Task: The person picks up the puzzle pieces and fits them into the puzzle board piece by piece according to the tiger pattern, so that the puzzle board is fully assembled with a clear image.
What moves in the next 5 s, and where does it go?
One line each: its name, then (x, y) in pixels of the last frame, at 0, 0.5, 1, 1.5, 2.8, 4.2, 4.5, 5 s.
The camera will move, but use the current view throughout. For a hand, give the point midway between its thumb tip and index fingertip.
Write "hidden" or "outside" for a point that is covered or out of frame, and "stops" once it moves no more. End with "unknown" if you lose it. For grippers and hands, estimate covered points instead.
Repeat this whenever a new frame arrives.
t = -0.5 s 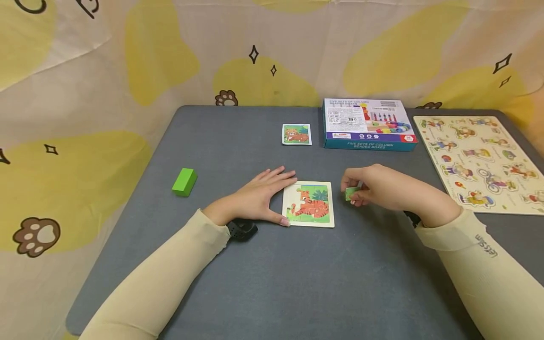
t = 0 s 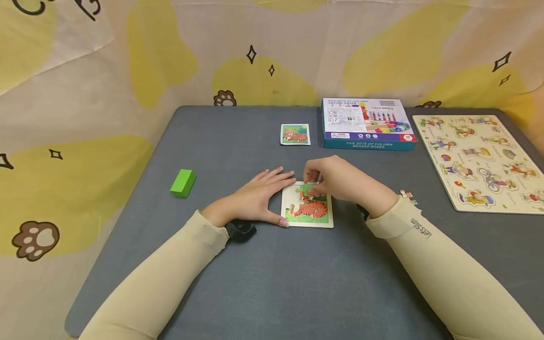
green corner jigsaw piece: (309, 191) (296, 191) stops
orange, white and green jigsaw piece: (409, 197) (409, 197) (409, 197) (409, 197) (409, 197) (405, 199) (402, 199) (380, 194)
right hand: (305, 191) (293, 190) (297, 197) (300, 200) (300, 202) (408, 200) (401, 201) (373, 194)

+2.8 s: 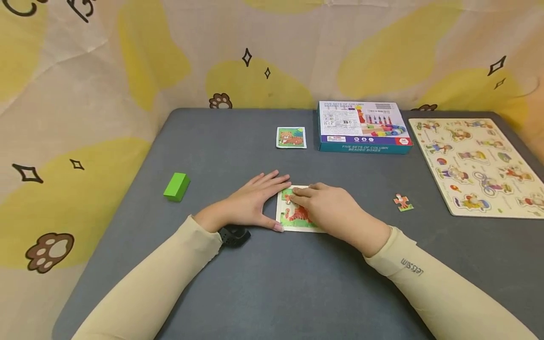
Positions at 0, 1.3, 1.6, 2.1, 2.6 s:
orange, white and green jigsaw piece: (403, 202) (401, 204) (398, 204) (376, 199) (318, 199)
right hand: (295, 206) (404, 205) (397, 205) (369, 199) (314, 200)

